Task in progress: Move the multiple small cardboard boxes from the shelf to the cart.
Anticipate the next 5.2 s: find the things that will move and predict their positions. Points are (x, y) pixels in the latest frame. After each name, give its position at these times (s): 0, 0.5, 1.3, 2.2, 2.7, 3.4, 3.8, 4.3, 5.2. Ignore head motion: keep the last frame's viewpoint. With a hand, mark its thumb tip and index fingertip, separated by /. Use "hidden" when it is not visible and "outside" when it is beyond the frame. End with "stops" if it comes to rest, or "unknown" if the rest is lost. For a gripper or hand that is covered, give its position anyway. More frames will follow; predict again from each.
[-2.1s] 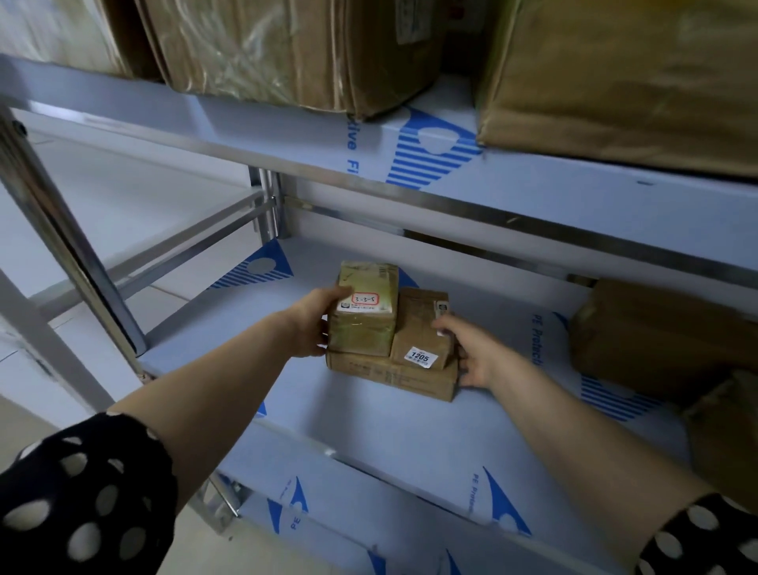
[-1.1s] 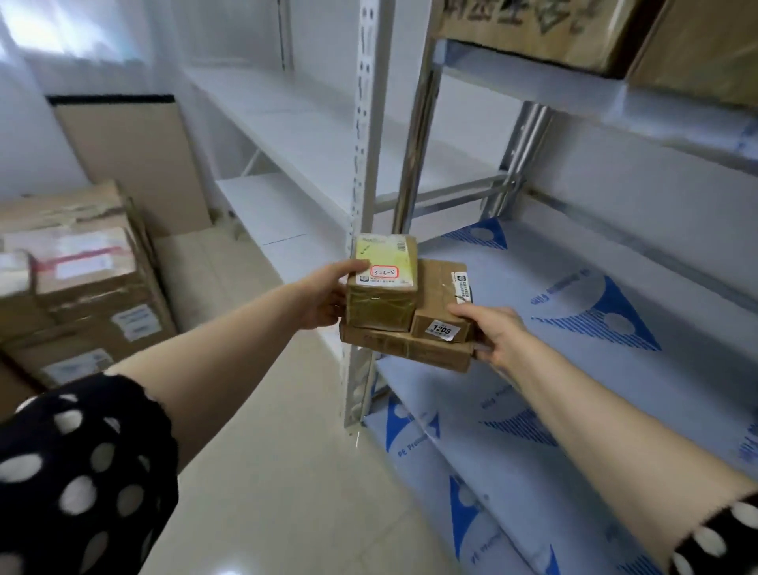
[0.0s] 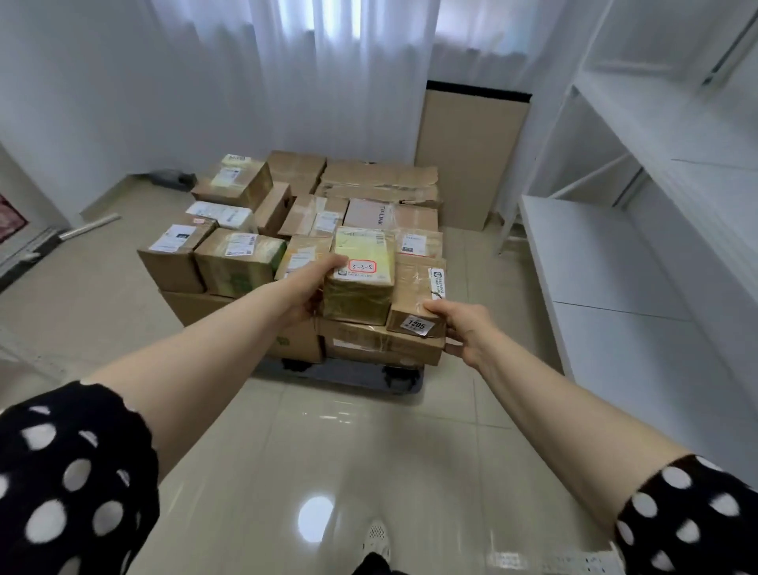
small yellow-labelled box: (360, 274) (297, 190) (272, 144) (307, 211) (304, 203) (274, 234) (275, 240) (279, 234) (276, 241)
small brown box with narrow white label: (418, 298) (304, 165) (267, 101) (315, 188) (309, 176) (278, 172) (287, 175) (286, 176) (277, 174)
flat brown box with 010 label: (383, 339) (314, 238) (283, 177) (318, 235) (313, 229) (321, 220) stops
left hand: (351, 259)/(350, 276) (292, 182)/(293, 200) (266, 141)/(270, 152) (306, 207)/(306, 222) (304, 202)/(302, 213) (268, 225)/(267, 226) (287, 239)/(289, 226) (283, 242)/(279, 218) (270, 232)/(283, 232)
right hand: (421, 305)/(427, 307) (342, 211)/(349, 216) (307, 164)/(307, 162) (334, 226)/(336, 225) (326, 213)/(331, 215) (296, 209)/(306, 209) (303, 212)/(316, 209) (302, 212)/(316, 211) (299, 213)/(302, 207)

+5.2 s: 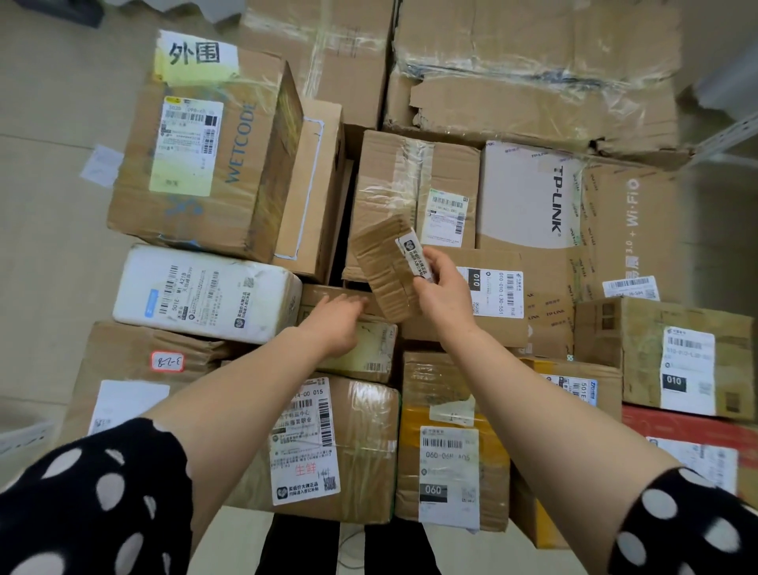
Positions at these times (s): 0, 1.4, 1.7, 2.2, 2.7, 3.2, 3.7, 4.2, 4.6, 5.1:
small brown box with narrow white label: (392, 267) hidden hidden (450, 346) (450, 346) hidden hidden hidden hidden hidden
flat brown box with 010 label: (469, 298) (474, 296) (517, 304) (536, 308) (559, 312) (630, 430) hidden hidden hidden hidden
left hand: (345, 328)/(365, 299) (433, 282)/(421, 282) (481, 288)/(468, 285) (487, 294)/(481, 291) (476, 270)/(473, 242) (744, 428)/outside unknown
right hand: (414, 282)/(413, 247) (515, 297)/(526, 284) (548, 302)/(560, 293) (549, 309)/(558, 267) (566, 311)/(566, 283) outside unknown

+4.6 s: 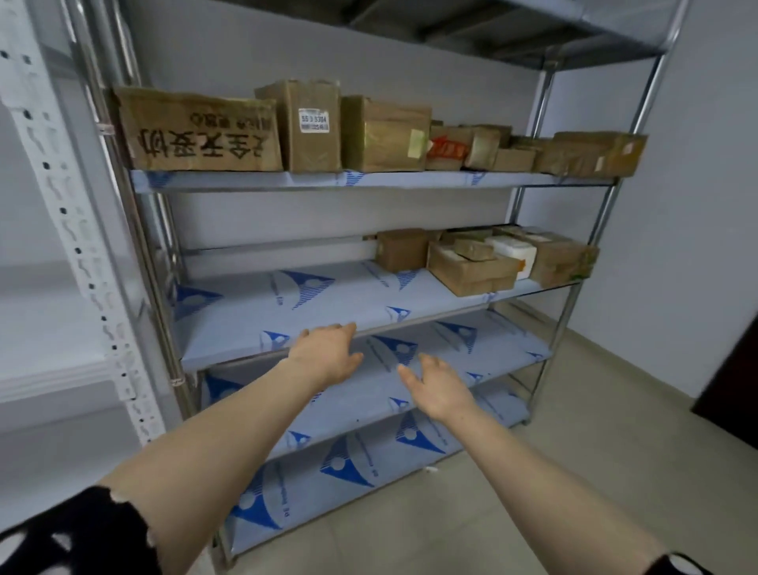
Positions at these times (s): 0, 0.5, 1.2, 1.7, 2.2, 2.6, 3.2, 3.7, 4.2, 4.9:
wide taped cardboard box with red sticker: (473, 269) (473, 269) (486, 260) (480, 264) (483, 274) (480, 277) (477, 282) (469, 282) (438, 304) (305, 429)
small taped brown box with barcode label: (473, 249) (473, 249) (485, 241) (480, 245) (483, 258) (479, 262) (477, 268) (469, 270) (439, 292) (303, 416)
left hand: (361, 352)/(353, 323) (457, 278)/(447, 263) (471, 256)/(456, 261) (466, 262)/(461, 268) (469, 273)/(468, 276) (462, 262)/(463, 267) (463, 268)/(460, 272) (454, 273)/(455, 274) (436, 299)/(430, 304) (296, 456)/(295, 467)
right hand: (399, 365)/(421, 353) (484, 296)/(498, 295) (519, 262)/(522, 268) (511, 256)/(513, 261) (516, 266)/(512, 275) (506, 263)/(504, 272) (504, 267)/(500, 274) (499, 267)/(494, 271) (465, 279)/(461, 284) (343, 371)/(335, 379)

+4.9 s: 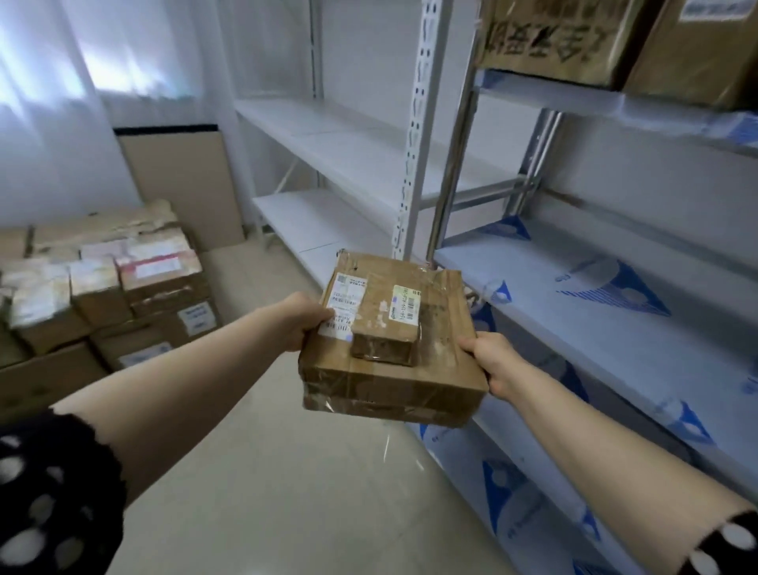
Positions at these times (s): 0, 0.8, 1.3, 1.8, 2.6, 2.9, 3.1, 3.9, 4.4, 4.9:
wide taped cardboard box with red sticker: (391, 338) (178, 248) (41, 238) outside outside (5, 239) (6, 246) (6, 251) outside outside
small taped brown box with barcode label: (387, 321) (171, 239) (31, 231) outside outside (2, 238) (2, 243) (1, 251) outside (14, 262)
left hand: (332, 316)/(330, 323) (122, 246)/(124, 254) outside outside outside outside outside outside outside outside
right hand: (457, 340)/(450, 340) (223, 235)/(225, 239) (88, 224)/(90, 227) (44, 214)/(49, 217) (36, 218)/(37, 219) (44, 238)/(50, 239) (45, 244)/(42, 242) (37, 243)/(54, 240) outside (27, 258)/(30, 252)

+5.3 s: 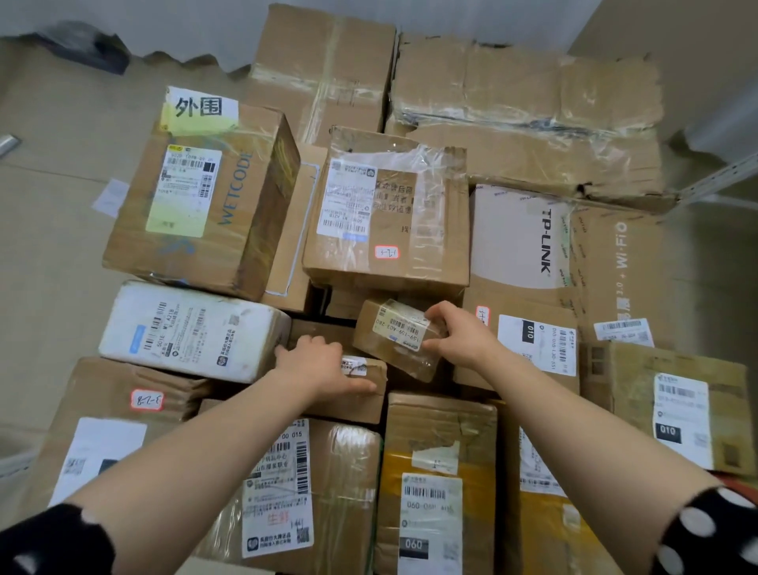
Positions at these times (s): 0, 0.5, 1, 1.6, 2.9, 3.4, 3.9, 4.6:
small brown box with narrow white label: (343, 387) (341, 388) (338, 389) (334, 387) (352, 391) (325, 381) (325, 381) (313, 380)
small taped brown box with barcode label: (398, 338) (398, 339) (400, 343) (411, 350) (422, 331) (415, 348) (394, 344) (394, 344)
left hand: (378, 384)/(337, 348) (381, 383)/(334, 349) (377, 382)/(340, 348) (380, 380)/(362, 366) (398, 387)/(351, 363) (278, 301)/(281, 284) (261, 324)/(242, 296) (338, 340)/(338, 325)
right hand: (421, 342)/(424, 311) (426, 337)/(424, 315) (415, 348)/(419, 328) (397, 333)/(389, 307) (425, 334)/(448, 301) (419, 348)/(429, 309) (395, 345)/(409, 308) (416, 323)/(414, 303)

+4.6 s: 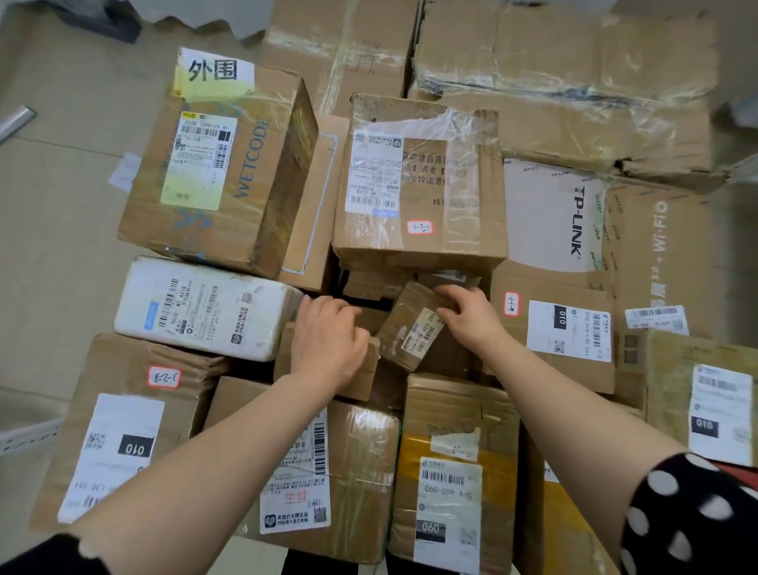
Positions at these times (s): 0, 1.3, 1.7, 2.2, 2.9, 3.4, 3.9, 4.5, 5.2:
wide taped cardboard box with red sticker: (420, 185) (420, 185) (420, 185) (410, 188) (412, 186) (430, 214) (416, 49) (331, 59) (329, 62)
small taped brown box with barcode label: (413, 326) (440, 352) (441, 345) (441, 345) (441, 345) (441, 345) (441, 345) (441, 345) hidden
left hand: (358, 321)/(357, 306) (418, 330)/(417, 302) (343, 277)/(348, 262) (120, 194)/(155, 158) (245, 82)/(275, 78) (381, 107)/(384, 112) outside outside (255, 13)/(247, 1)
right hand: (437, 306)/(436, 284) (470, 322)/(455, 301) (457, 277)/(457, 264) (280, 249)/(314, 250) (326, 230)/(341, 241) (393, 237)/(398, 256) (368, 62)/(379, 81) (298, 52)/(314, 66) (325, 37)/(386, 40)

